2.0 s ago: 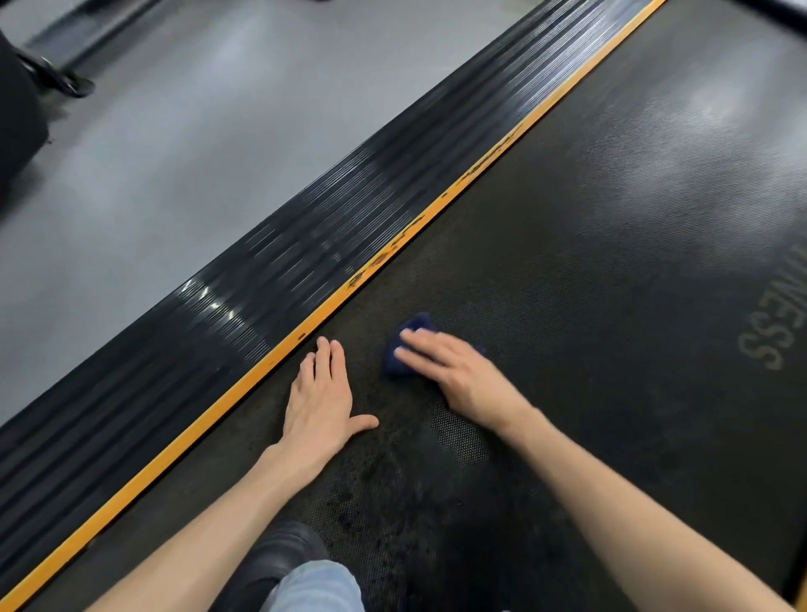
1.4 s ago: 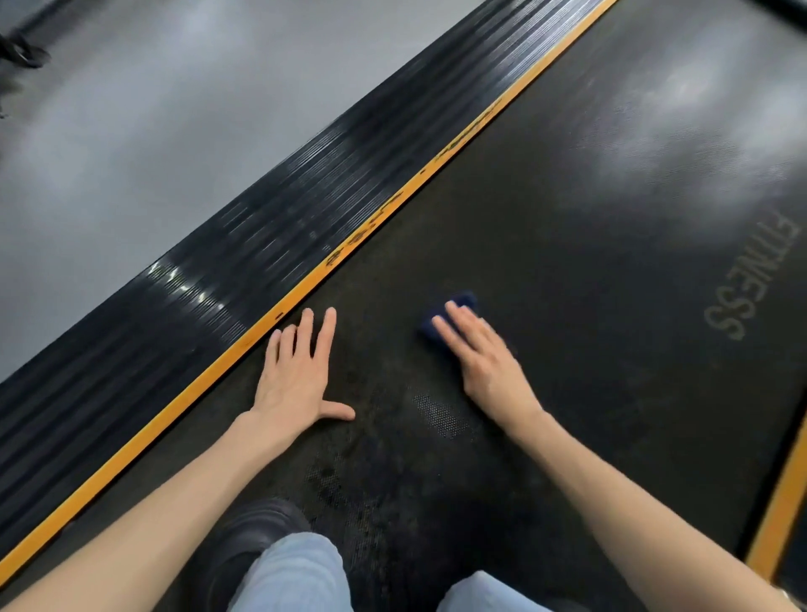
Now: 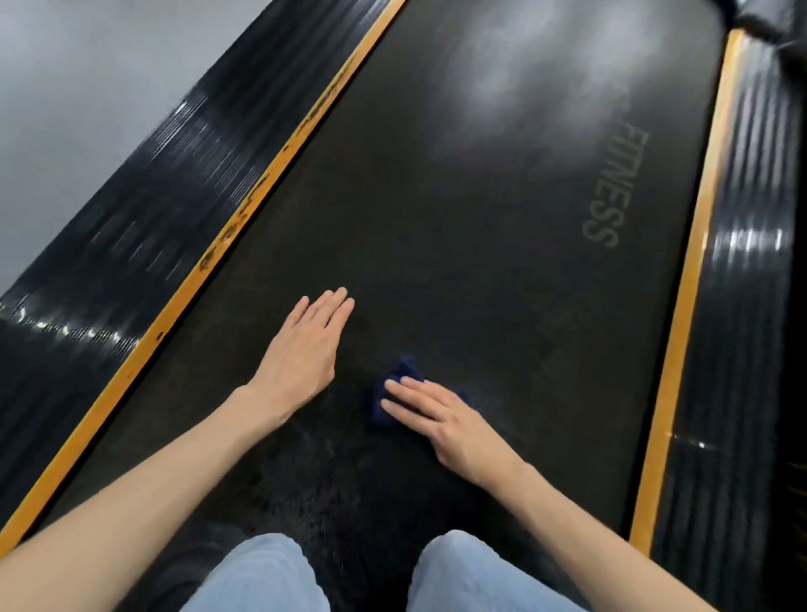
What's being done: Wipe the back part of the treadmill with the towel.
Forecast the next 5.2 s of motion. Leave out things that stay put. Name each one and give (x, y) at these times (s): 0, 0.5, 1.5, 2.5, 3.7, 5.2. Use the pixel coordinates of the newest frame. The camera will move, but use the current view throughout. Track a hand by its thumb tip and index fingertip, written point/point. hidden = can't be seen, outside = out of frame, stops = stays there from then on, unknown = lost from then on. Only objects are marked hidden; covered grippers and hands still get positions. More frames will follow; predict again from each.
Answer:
dark blue towel: (402, 390) (439, 394) (542, 300) (595, 285) (611, 323) (583, 336)
left hand: (321, 343)/(348, 295) (362, 335)/(407, 288) (416, 314)/(444, 290) (415, 316)/(440, 291) (413, 315)/(445, 291) (366, 327)/(393, 302)
right hand: (432, 419)/(388, 393) (464, 418)/(425, 392) (560, 324)/(535, 297) (606, 316)/(591, 274) (605, 359)/(611, 312) (592, 370)/(576, 321)

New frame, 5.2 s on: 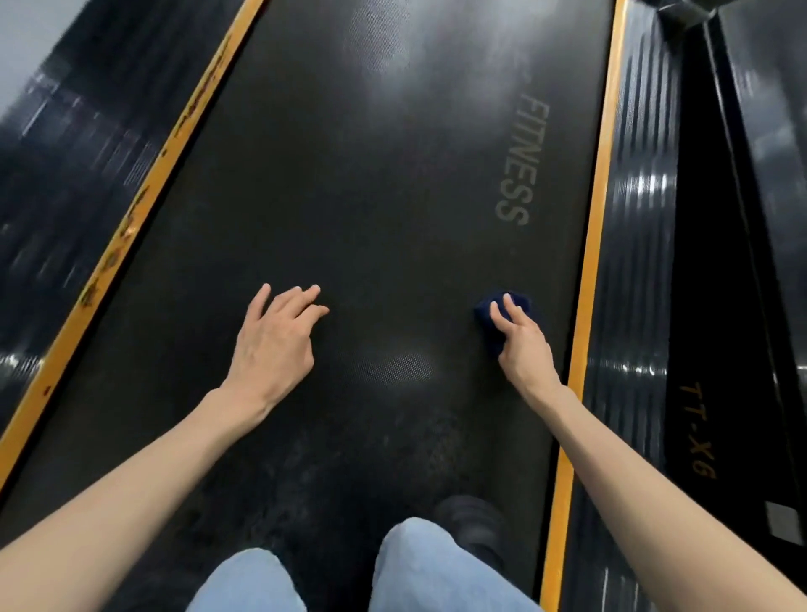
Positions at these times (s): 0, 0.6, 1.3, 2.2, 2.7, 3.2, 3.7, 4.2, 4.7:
dark blue towel: (503, 315) (447, 314) (205, 394) (164, 415) (129, 398) (119, 413) (173, 464) (184, 403) (199, 413)
left hand: (290, 341)/(315, 311) (247, 329)/(274, 316) (108, 459)/(124, 392) (148, 476)/(53, 432) (158, 493)/(54, 442) (162, 494)/(57, 441) (150, 527)/(61, 442) (148, 532)/(60, 441) (219, 409)/(165, 385)
right hand: (514, 346)/(497, 301) (452, 350)/(440, 310) (231, 432)/(181, 412) (187, 453)/(134, 441) (171, 425)/(96, 413) (160, 432)/(97, 436) (210, 485)/(160, 476) (228, 447)/(162, 416) (243, 372)/(238, 334)

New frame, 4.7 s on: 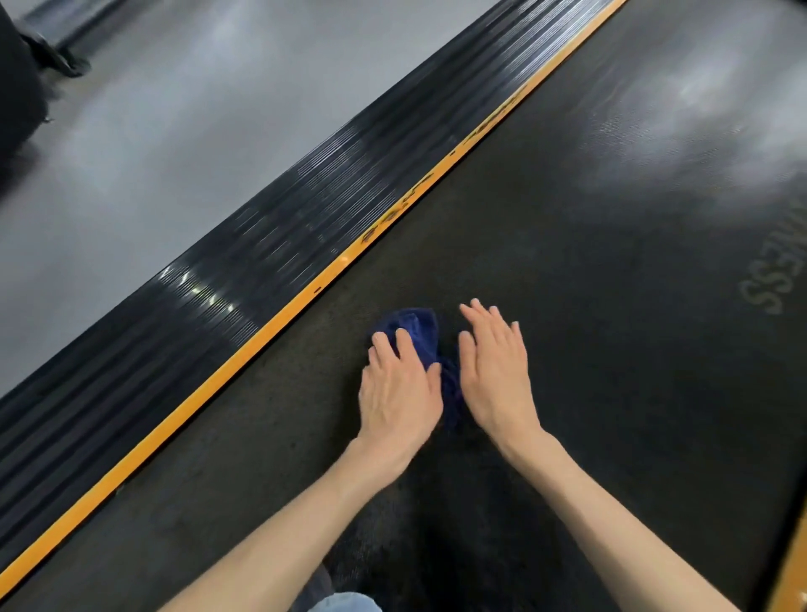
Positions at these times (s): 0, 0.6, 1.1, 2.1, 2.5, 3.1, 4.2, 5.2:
dark blue towel: (416, 351) (442, 342) (447, 353) (349, 351) (443, 421) (422, 420) (447, 441) (428, 408)
left hand: (433, 355)/(400, 317) (425, 369)/(422, 326) (475, 380)/(481, 337) (343, 359)/(360, 323) (444, 443)/(474, 411) (409, 435)/(446, 401) (448, 462)/(478, 437) (411, 356)/(422, 329)
right hand: (467, 331)/(466, 301) (519, 364)/(510, 326) (515, 362)/(509, 324) (519, 370)/(512, 328) (517, 369)/(513, 329) (517, 369)/(512, 330) (517, 370)/(512, 331) (483, 368)/(486, 348)

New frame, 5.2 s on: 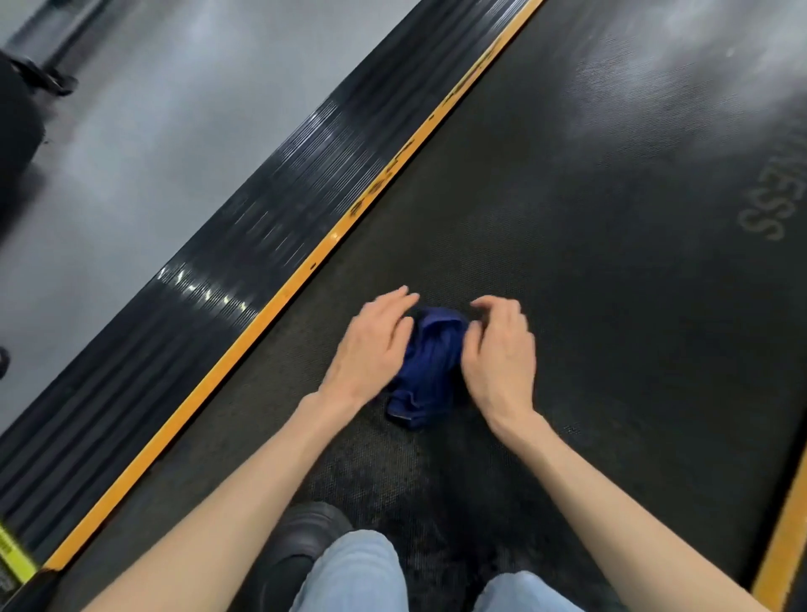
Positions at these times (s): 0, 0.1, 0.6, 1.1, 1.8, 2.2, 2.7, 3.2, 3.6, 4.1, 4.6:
dark blue towel: (427, 365) (419, 364) (438, 366) (429, 355) (491, 326) (491, 325) (363, 402) (361, 358) (416, 269) (422, 258) (416, 258)
left hand: (406, 318)/(415, 291) (373, 320)/(385, 306) (440, 365)/(419, 354) (359, 329)/(377, 332) (355, 346)/(377, 296) (353, 350)/(378, 298) (299, 361)/(313, 319) (299, 383)/(297, 326) (309, 404)/(287, 346) (306, 403)/(284, 348) (306, 401)/(283, 342)
right hand: (477, 322)/(479, 302) (433, 331)/(453, 312) (479, 326)/(473, 312) (405, 392)/(419, 333) (472, 346)/(460, 317) (475, 344)/(463, 314) (346, 440)/(325, 415) (350, 379)/(336, 350) (402, 273)/(402, 247) (413, 245)/(410, 219) (413, 261)/(398, 232)

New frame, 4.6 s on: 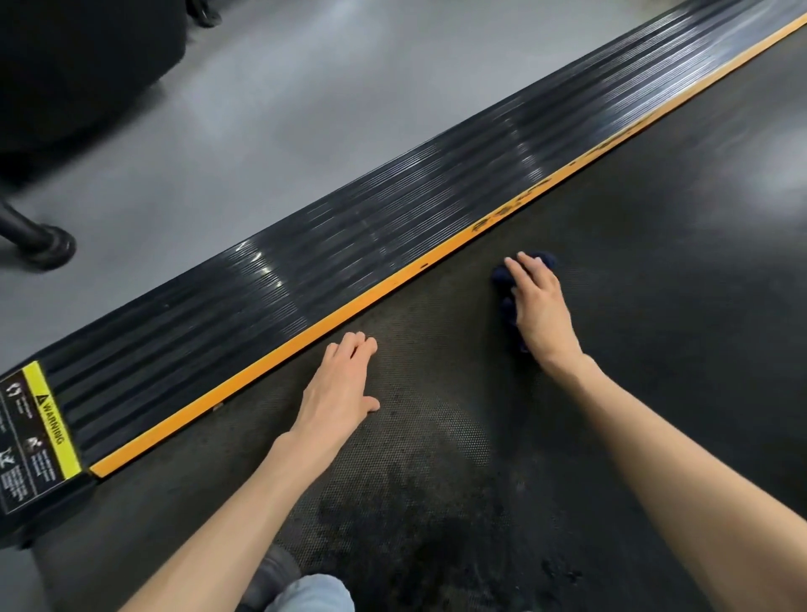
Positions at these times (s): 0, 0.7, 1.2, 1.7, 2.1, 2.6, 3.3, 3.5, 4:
dark blue towel: (520, 290) (465, 313) (516, 325) (573, 370) (660, 464) (549, 438) (513, 457) (669, 513) (695, 512)
left hand: (381, 393)/(375, 327) (350, 426)/(332, 350) (350, 430)/(334, 352) (402, 410)/(418, 328) (446, 417)/(485, 339) (447, 399)/(487, 341) (465, 402)/(479, 338) (464, 408)/(479, 341) (463, 406)/(470, 348)
right hand: (516, 292)/(511, 260) (455, 316)/(451, 288) (513, 322)/(512, 294) (575, 391)/(566, 348) (672, 442)/(662, 403) (520, 444)/(526, 405) (500, 488)/(489, 436) (680, 536)/(672, 484) (705, 531)/(694, 484)

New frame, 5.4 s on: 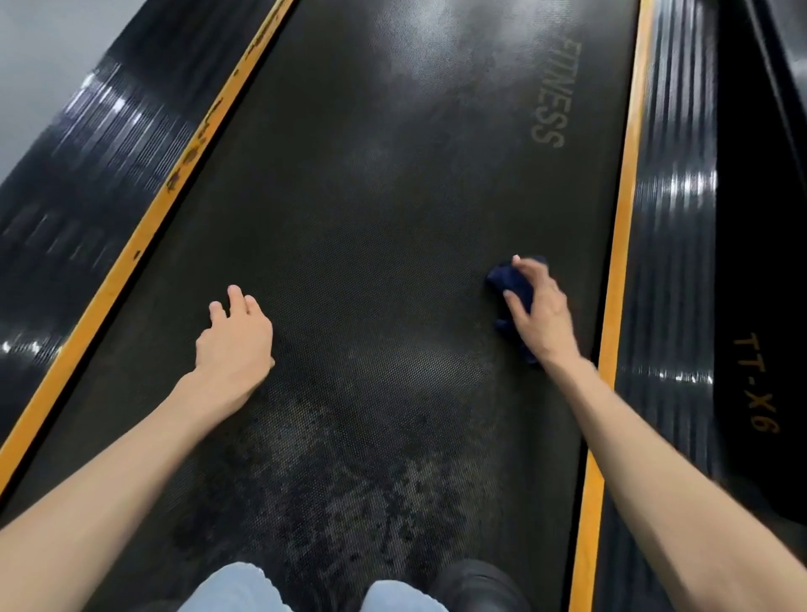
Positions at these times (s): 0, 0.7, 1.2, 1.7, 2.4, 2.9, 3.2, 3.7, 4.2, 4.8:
dark blue towel: (514, 299) (489, 317) (537, 313) (535, 315) (532, 319) (533, 291) (401, 428) (454, 311) (435, 325) (372, 332)
left hand: (267, 357)/(241, 292) (269, 358)/(243, 291) (335, 344)/(364, 293) (326, 340)/(361, 294) (327, 343)/(361, 293) (318, 349)/(359, 292) (317, 346)/(359, 291) (300, 351)/(352, 295) (203, 363)/(226, 314) (200, 384)/(200, 310)
right hand: (508, 294)/(516, 264) (481, 315)/(487, 287) (530, 313)/(533, 286) (534, 322)/(532, 294) (528, 325)/(530, 294) (530, 296)/(529, 271) (401, 451)/(374, 431) (446, 315)/(447, 284) (429, 339)/(423, 308) (380, 355)/(351, 323)

